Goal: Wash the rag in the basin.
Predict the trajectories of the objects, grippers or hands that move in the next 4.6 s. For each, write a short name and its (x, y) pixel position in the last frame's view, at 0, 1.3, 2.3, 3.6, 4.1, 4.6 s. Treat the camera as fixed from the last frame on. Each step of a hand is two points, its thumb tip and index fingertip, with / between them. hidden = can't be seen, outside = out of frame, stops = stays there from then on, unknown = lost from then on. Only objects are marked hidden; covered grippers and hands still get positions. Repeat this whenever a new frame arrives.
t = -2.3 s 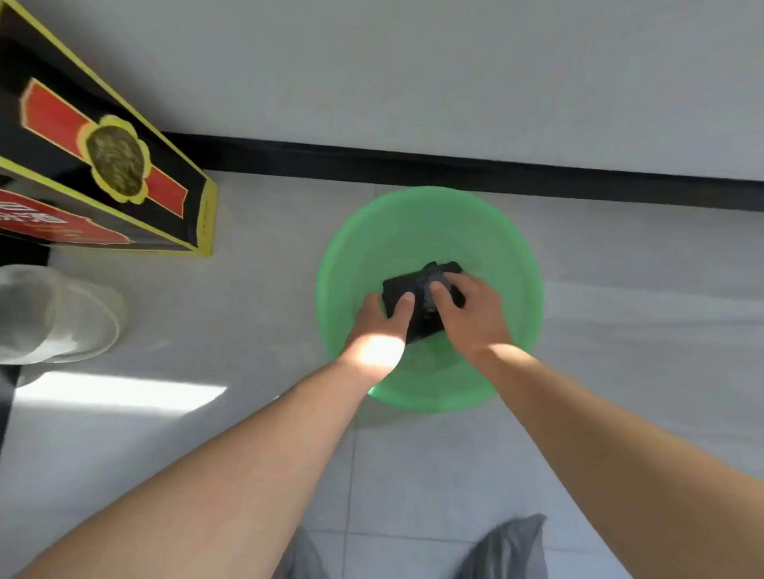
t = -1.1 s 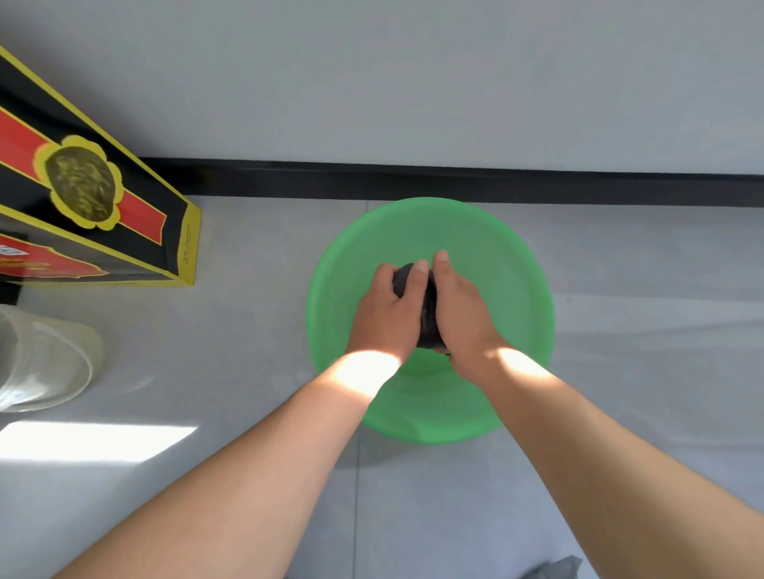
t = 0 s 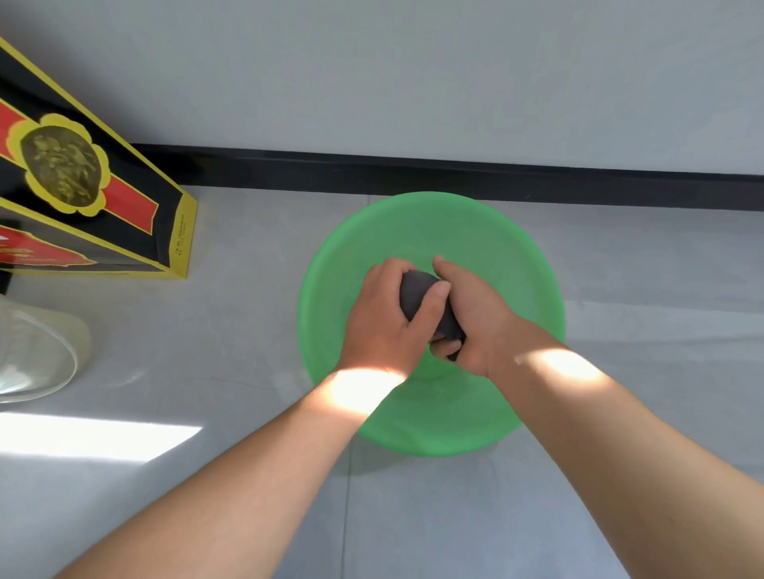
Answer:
dark gray rag: (430, 304) (427, 285) (430, 291) (423, 299) (432, 308) (417, 308)
left hand: (440, 284)/(421, 282) (451, 271)/(431, 263) (429, 248)/(435, 290) (419, 276)/(417, 289) (410, 257)/(413, 284) (415, 284)/(353, 282)
right hand: (431, 263)/(417, 291) (447, 249)/(437, 280) (443, 256)/(448, 292) (433, 257)/(449, 292) (439, 283)/(440, 264) (441, 267)/(441, 249)

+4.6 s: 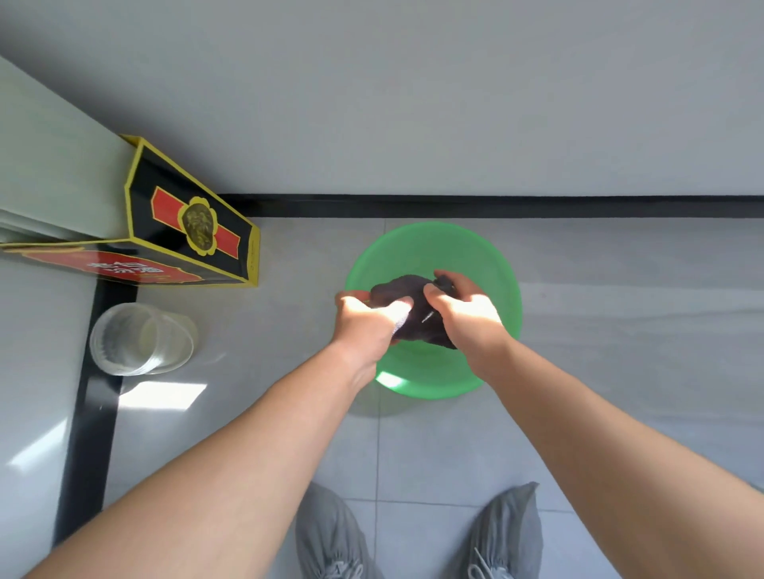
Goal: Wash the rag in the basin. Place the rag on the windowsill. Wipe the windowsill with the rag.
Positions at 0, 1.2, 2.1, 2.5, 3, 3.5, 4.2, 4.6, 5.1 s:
dark gray rag: (417, 309) hidden outside outside outside outside outside outside outside

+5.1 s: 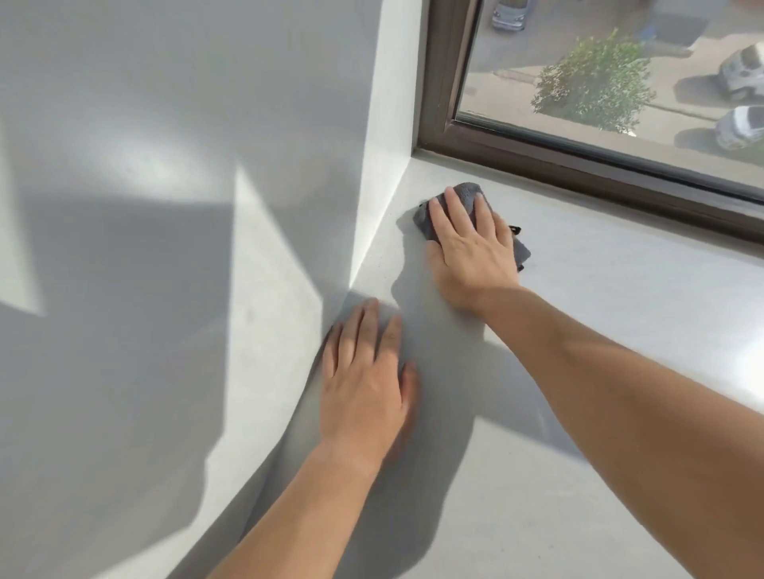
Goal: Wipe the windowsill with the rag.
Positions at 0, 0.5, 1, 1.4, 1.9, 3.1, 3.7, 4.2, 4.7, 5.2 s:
dark gray rag: (469, 230) (460, 245) (440, 258) (460, 279) (410, 289) (420, 343) (437, 385) (396, 386) (335, 380) (349, 393)
left hand: (404, 363)/(389, 322) (414, 365)/(391, 321) (398, 363)/(381, 321) (376, 391)/(371, 351) (367, 383)/(341, 334) (334, 437)/(321, 384) (309, 484)/(298, 422) (292, 471)/(282, 414) (352, 511)/(302, 467) (397, 526)/(344, 481)
right hand: (433, 240)/(434, 201) (428, 257)/(430, 216) (409, 275)/(404, 233) (425, 291)/(431, 249) (382, 308)/(376, 265) (398, 368)/(389, 321) (406, 413)/(405, 361) (372, 420)/(362, 366) (332, 420)/(300, 385) (349, 431)/(314, 396)

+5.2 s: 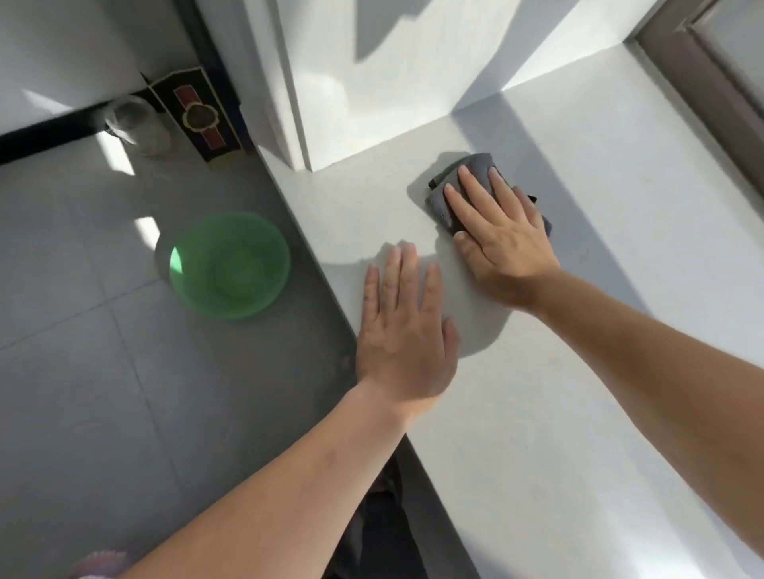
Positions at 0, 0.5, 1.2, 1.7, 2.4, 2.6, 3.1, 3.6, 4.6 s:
dark gray rag: (483, 203) (464, 168) (395, 189) (302, 185) (298, 272) (289, 182) (416, 171) (597, 169) (717, 251)
left hand: (446, 320)/(425, 264) (463, 333)/(442, 282) (441, 368)/(419, 315) (412, 401)/(385, 338) (377, 416)/(350, 353) (371, 420)/(345, 357) (377, 346)/(362, 322) (476, 236)/(473, 209) (527, 241)/(534, 198)
right hand: (460, 231)/(449, 187) (448, 202)/(422, 161) (397, 223)/(353, 196) (304, 220)/(257, 194) (320, 311)/(271, 305) (285, 214)/(243, 191) (384, 203)/(375, 156) (560, 158)/(589, 126) (694, 227)/(732, 216)

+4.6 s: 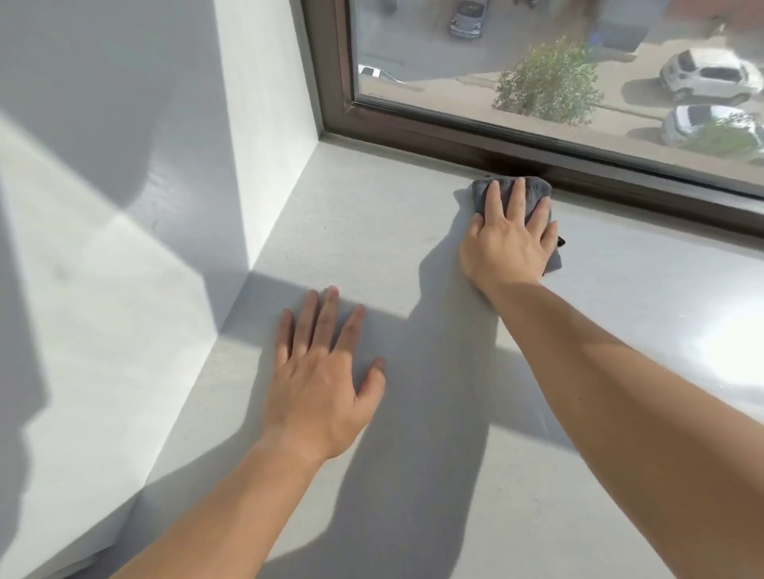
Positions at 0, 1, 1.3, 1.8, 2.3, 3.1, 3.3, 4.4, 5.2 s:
dark gray rag: (516, 222) (535, 266) (562, 287) (552, 300) (487, 319) (500, 361) (485, 372) (536, 474) outside
left hand: (377, 357)/(354, 305) (389, 396)/(369, 339) (384, 388)/(370, 328) (377, 376)/(365, 317) (362, 410)/(353, 343) (339, 442)/(342, 366) (333, 465)/(346, 378) (272, 531)/(304, 434) (289, 503)/(315, 424)
right hand: (485, 220)/(502, 188) (493, 261)/(513, 225) (524, 292)/(541, 251) (514, 303)/(536, 263) (437, 334)/(452, 278) (472, 376)/(478, 319) (442, 387)/(459, 327) (489, 478)/(515, 415) outside/(417, 555)

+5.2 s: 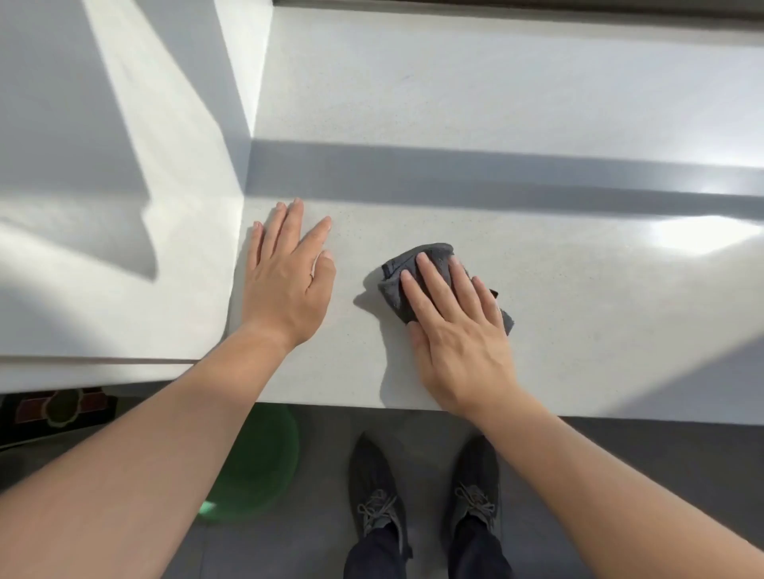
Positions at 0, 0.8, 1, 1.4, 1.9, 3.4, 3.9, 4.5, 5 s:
dark gray rag: (442, 297) (425, 342) (476, 338) (520, 273) (487, 205) (569, 21) (584, 7) (553, 17) (579, 26)
left hand: (320, 250)/(323, 214) (317, 255)/(314, 227) (348, 267)/(341, 235) (397, 242)/(385, 205) (416, 231)/(391, 191) (457, 156)/(435, 118) (455, 153)/(433, 111) (447, 130)/(425, 90) (510, 131)/(489, 102)
right hand: (420, 323)/(414, 273) (401, 370)/(400, 317) (440, 357)/(454, 304) (479, 283)/(499, 238) (458, 228)/(459, 181) (541, 24)/outside (558, 13)/outside (527, 29)/outside (560, 41)/(553, 6)

